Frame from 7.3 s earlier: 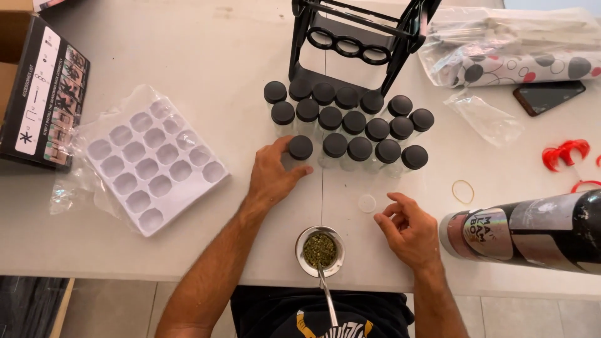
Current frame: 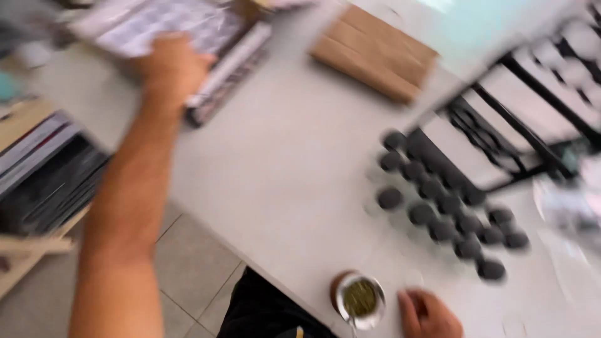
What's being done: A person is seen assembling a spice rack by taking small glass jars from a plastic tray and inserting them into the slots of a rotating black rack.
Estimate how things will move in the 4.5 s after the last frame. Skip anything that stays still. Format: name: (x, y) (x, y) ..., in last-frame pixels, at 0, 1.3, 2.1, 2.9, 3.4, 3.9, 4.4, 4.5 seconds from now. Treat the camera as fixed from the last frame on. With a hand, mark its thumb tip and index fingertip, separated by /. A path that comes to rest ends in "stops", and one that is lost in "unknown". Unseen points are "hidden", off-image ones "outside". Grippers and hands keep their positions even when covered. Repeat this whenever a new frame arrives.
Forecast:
white plastic jar tray: (169, 23) hidden (173, 61) stops
black rotating spice rack: (512, 117) (512, 117) (512, 117) (529, 113) (535, 106) (505, 93) stops
glass jar with black lid: (515, 241) (515, 241) (513, 243) (503, 246) stops
left hand: (214, 58)/(187, 52) (375, 148)/(388, 133) (392, 124)/(414, 133) (461, 106)/(458, 95) (451, 99)/(474, 73) (420, 113)/(443, 98) (445, 95)/(434, 98) (442, 99)/(450, 76)
right hand: (402, 294)/(408, 293) (531, 294)/(565, 271) (552, 276)/(522, 232) (537, 265)/(512, 233) (533, 261)/(506, 233) (534, 263)/(505, 233) (541, 275)/(519, 241) (541, 281)/(529, 247)

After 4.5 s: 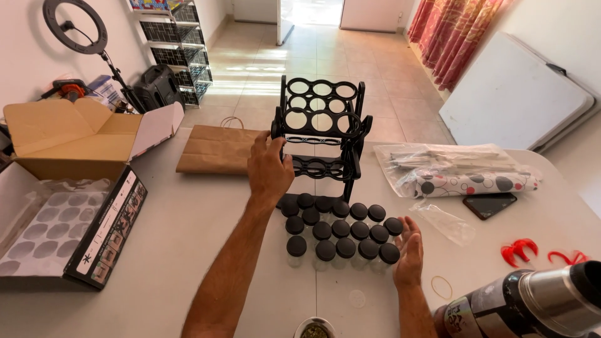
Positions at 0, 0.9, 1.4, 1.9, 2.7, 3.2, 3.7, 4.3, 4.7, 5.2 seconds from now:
glass jar with black lid: (393, 228) (393, 228) (393, 228) (395, 224) (363, 157) (411, 181) (397, 278) (369, 276) (363, 272) (363, 272)
left hand: (289, 156)/(284, 141) (293, 167)/(288, 150) (299, 164)/(292, 157) (300, 179)/(299, 168) (291, 164)/(296, 162) (293, 168)/(265, 139) (280, 196)/(287, 184) (269, 203)/(279, 188) (280, 183)/(305, 186) (289, 176)/(321, 197)
right hand: (418, 236)/(405, 218) (379, 255)/(388, 256) (395, 221)/(402, 210) (394, 233)/(391, 213) (363, 158)/(382, 151) (421, 173)/(430, 164) (390, 277)/(405, 262) (355, 277)/(378, 259) (412, 262)/(409, 247) (409, 209)/(364, 205)

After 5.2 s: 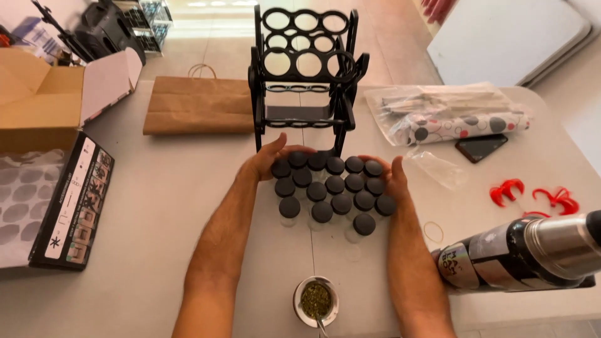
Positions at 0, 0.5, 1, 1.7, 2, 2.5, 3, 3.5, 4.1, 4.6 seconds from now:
black rotating spice rack: (303, 84) (303, 84) (303, 84) (303, 84) (303, 84) (306, 93) (314, 115) stops
bunch of black-lidded glass jars: (323, 186) (322, 200) (319, 215) (315, 224) stops
glass jar with black lid: (362, 227) (360, 234) (363, 250) (364, 257) stops
glass jar with black lid: (383, 206) (387, 218) (384, 230) (380, 235) stops
glass jar with black lid: (374, 186) (378, 198) (374, 210) (369, 215) stops
glass jar with black lid: (373, 169) (371, 179) (366, 190) (355, 197) stops
glass jar with black lid: (354, 183) (355, 191) (353, 206) (348, 213) stops
glass jar with black lid: (354, 166) (352, 174) (345, 187) (335, 195) stops
left hand: (277, 131)/(313, 151) (285, 146)/(317, 165) (285, 159)/(312, 176) (274, 173)/(309, 189) (260, 159)/(278, 158) (266, 155)/(261, 130) (272, 182)/(267, 165) (271, 170)/(263, 150) (267, 102)/(257, 62) (285, 93)/(268, 51)
right hand: (407, 158)/(359, 156) (395, 164)/(344, 165) (388, 174)/(333, 180) (377, 177)/(320, 190) (388, 165)/(336, 173) (392, 160)/(365, 162) (383, 166)/(347, 156) (352, 157)/(346, 149) (382, 182)/(383, 166) (389, 247)/(386, 221)

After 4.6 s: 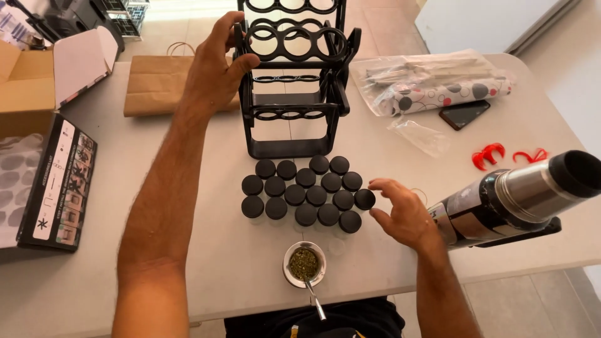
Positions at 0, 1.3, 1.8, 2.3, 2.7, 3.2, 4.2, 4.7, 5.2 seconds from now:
glass jar with black lid: (363, 201) (332, 18) (315, 66) stops
glass jar with black lid: (351, 182) (351, 182) (351, 182) (356, 178) (329, 4) (298, 49) (292, 10) stops
glass jar with black lid: (339, 166) (339, 166) (339, 166) (339, 166) (339, 166) (339, 166) (355, 96) (240, 20) (235, 8)
left hand: (260, 58)/(241, 16) (273, 52)/(260, 24) (267, 49)/(257, 20) (271, 52)/(258, 23) (270, 53)/(261, 26) (275, 52)/(262, 24) (272, 57)/(259, 19) (249, 62)/outside (250, 53)/(247, 15)
right hand: (373, 212)/(370, 188) (327, 18)/outside (366, 113)/(364, 108) (355, 189)/(354, 171) (333, 1)/outside (304, 49)/(299, 26) (355, 103)/(380, 58) (263, 22)/outside (310, 11)/outside

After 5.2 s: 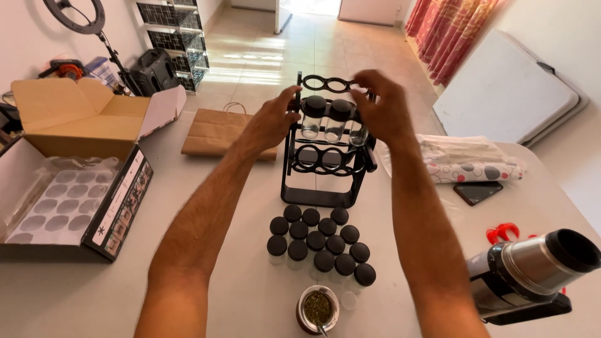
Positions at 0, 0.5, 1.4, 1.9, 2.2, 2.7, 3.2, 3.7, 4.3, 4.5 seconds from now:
glass jar with black lid: (348, 236) (348, 236) (348, 236) (353, 228) (413, 128) (366, 114) (363, 127) (363, 127) (363, 127) hidden
glass jar with black lid: (339, 217) (339, 217) (339, 217) (339, 217) (339, 217) (339, 217) (339, 217) (365, 152) (338, 120) (336, 121)
left hand: (299, 117)/(302, 92) (300, 89)/(293, 73) (315, 103)/(315, 105) (321, 121)/(317, 103) (321, 121)/(316, 101) (323, 125)/(316, 103) stops
right hand: (349, 95)/(352, 78) (374, 141)/(379, 119) (372, 206)/(374, 193) (357, 234)/(349, 218) (420, 126)/(430, 113) (360, 106)/(366, 94) (348, 216)/(334, 195) (362, 163)/(368, 126) (336, 121)/(331, 103) (335, 126)/(335, 103)

